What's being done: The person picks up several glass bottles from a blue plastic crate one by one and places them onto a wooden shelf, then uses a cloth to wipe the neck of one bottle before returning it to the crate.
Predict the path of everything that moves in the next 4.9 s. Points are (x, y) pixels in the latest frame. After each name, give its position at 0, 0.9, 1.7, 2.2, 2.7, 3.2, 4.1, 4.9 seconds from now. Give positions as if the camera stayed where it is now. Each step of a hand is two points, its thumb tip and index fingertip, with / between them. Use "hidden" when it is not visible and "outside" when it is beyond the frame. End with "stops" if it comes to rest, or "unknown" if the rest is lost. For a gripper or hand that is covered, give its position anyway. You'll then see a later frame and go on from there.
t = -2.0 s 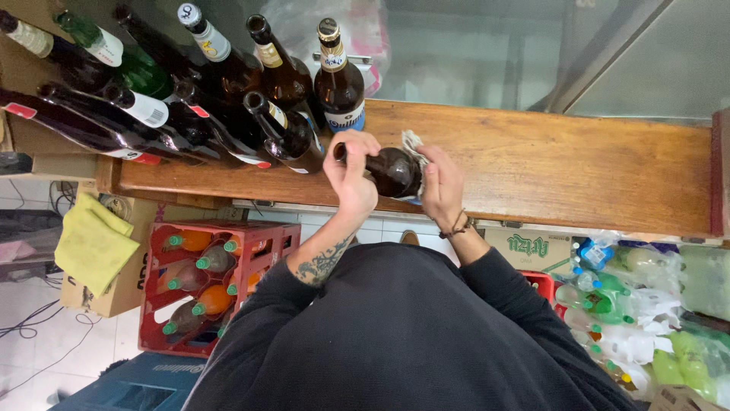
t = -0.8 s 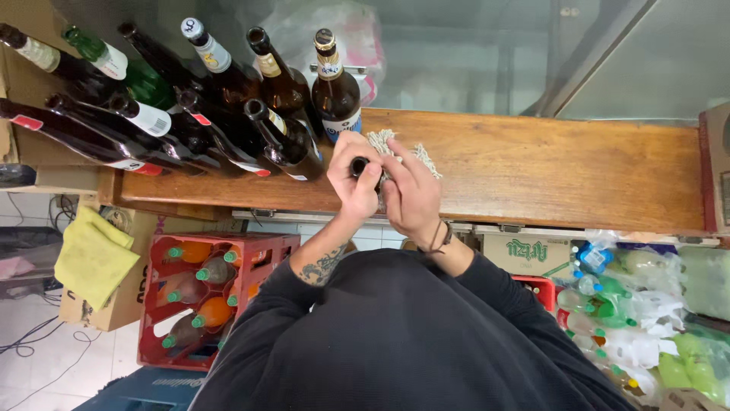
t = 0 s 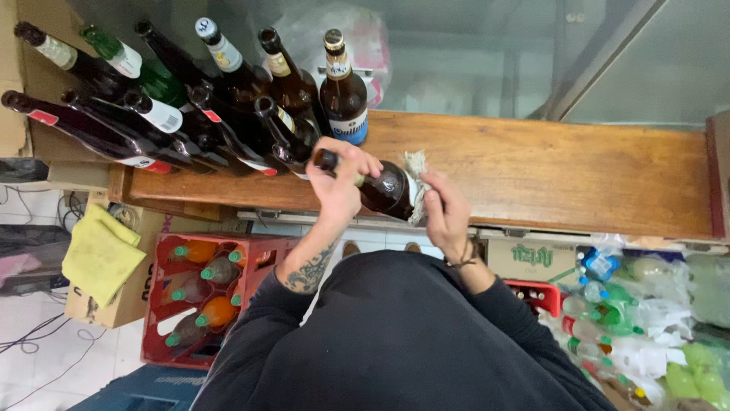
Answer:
brown beer bottle with blue label: (380, 186) (366, 185) (367, 189) (332, 207) (264, 244) (238, 335) outside outside
off-white stringy cleaning rag: (416, 185) (422, 186) (434, 198) (429, 195) (388, 199) (321, 221) (237, 328) (191, 397)
left hand: (352, 140)/(350, 154) (310, 181)/(310, 188) (291, 184)/(297, 197) (299, 214)/(298, 222) (259, 232)/(254, 247) (238, 306)/(238, 325) outside outside
right hand: (435, 189)/(423, 173) (434, 149)/(407, 150) (433, 156)/(404, 167) (413, 175)/(414, 177) (389, 186)/(387, 187) (318, 235)/(301, 214) (237, 341)/(221, 338) (184, 406)/(177, 400)

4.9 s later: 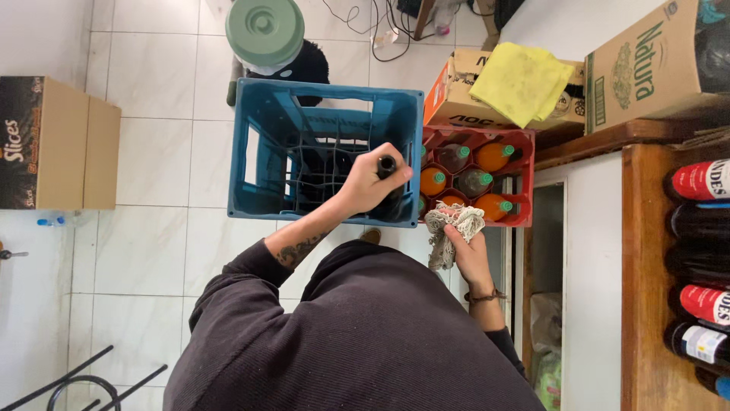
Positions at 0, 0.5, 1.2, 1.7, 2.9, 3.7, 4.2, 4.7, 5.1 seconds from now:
brown beer bottle with blue label: (386, 194) (385, 199) (385, 201) (409, 218) hidden hidden hidden hidden hidden
brown beer bottle with blue label: (701, 344) (701, 344) (701, 344) (701, 344) (701, 344) outside (676, 385) outside outside
off-white stringy cleaning rag: (452, 229) (446, 230) (462, 238) (498, 278) outside outside outside outside outside
left hand: (410, 168)/(402, 168) (395, 205)/(398, 192) (380, 213)/(397, 193) (474, 234)/(493, 204) outside outside outside outside outside
right hand: (444, 224)/(441, 211) (439, 222)/(438, 207) (454, 237)/(462, 216) (507, 279)/(515, 270) outside outside outside outside outside

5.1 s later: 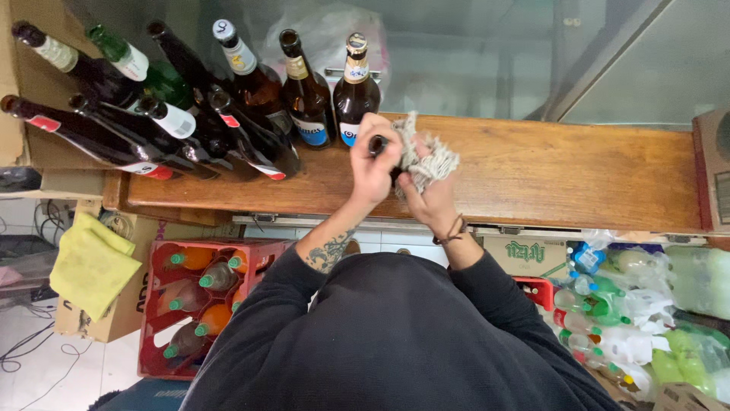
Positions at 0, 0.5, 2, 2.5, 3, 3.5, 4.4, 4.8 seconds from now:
brown beer bottle with blue label: (391, 163) (389, 163) (382, 169) (385, 165) (382, 170) (380, 174) (372, 166) (370, 170)
off-white stringy cleaning rag: (427, 162) (426, 160) (427, 167) (426, 157) (428, 168) (424, 164) (434, 164) (403, 159)
left hand: (401, 145)/(399, 148) (376, 148)/(368, 144) (344, 140)/(354, 146) (361, 128)/(356, 149) (339, 146)/(359, 139) (345, 138)/(350, 155) (310, 141)/(331, 150) (350, 135)/(353, 154)
right hand: (401, 171)/(408, 138) (426, 165)/(416, 134) (413, 174)/(413, 144) (416, 161)/(409, 138) (416, 174)/(413, 150) (415, 170)/(405, 156) (428, 164)/(425, 179) (386, 162)/(376, 141)

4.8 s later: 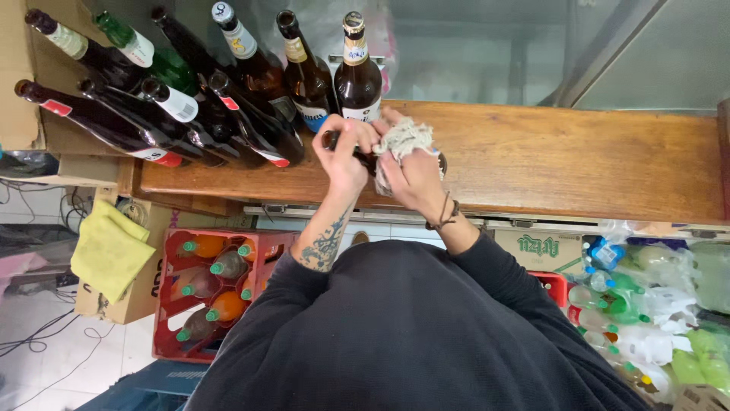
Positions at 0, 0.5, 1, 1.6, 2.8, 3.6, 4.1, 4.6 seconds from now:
brown beer bottle with blue label: (374, 158) (372, 156) (373, 161) (380, 149) (360, 225) outside outside outside
off-white stringy cleaning rag: (403, 144) (453, 174) (455, 194) (449, 182) (433, 210) (375, 256) (326, 282) (325, 267)
left hand: (350, 119)/(354, 139) (269, 124)/(293, 140) (277, 126)/(296, 144) (293, 117)/(309, 139) (325, 210)/(335, 227) outside/(324, 393) outside outside
right hand: (386, 146)/(377, 126) (455, 139)/(436, 135) (449, 140)/(417, 153) (472, 149)/(451, 139) (403, 165)/(389, 182) (353, 261)/(358, 253) (312, 293)/(326, 284) (310, 285)/(329, 260)

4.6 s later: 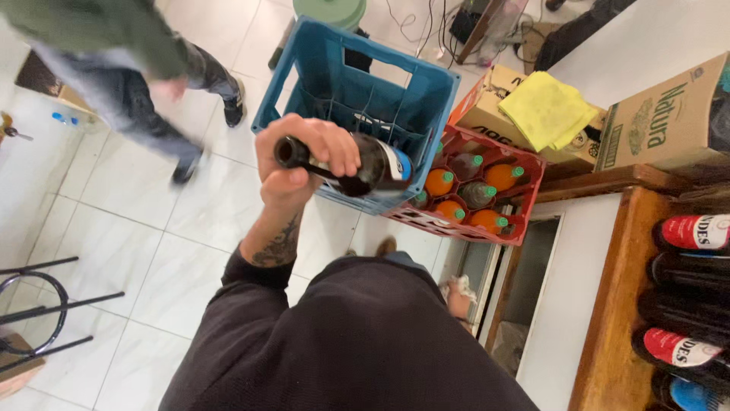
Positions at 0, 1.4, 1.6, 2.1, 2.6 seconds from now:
brown beer bottle with blue label: (356, 162) (281, 93) (277, 102) (290, 130) hidden
off-white stringy cleaning rag: (459, 292) (422, 251) (417, 249) (407, 252) (412, 268)
left hand: (304, 178)/(324, 160) (296, 98)/(297, 84) (285, 109)/(285, 93) (285, 127)/(288, 126) (310, 135)/(321, 123)
right hand: (449, 276)/(458, 292) (403, 237)/(410, 256) (394, 239)/(403, 256) (389, 239)/(397, 259) (397, 258)/(396, 277)

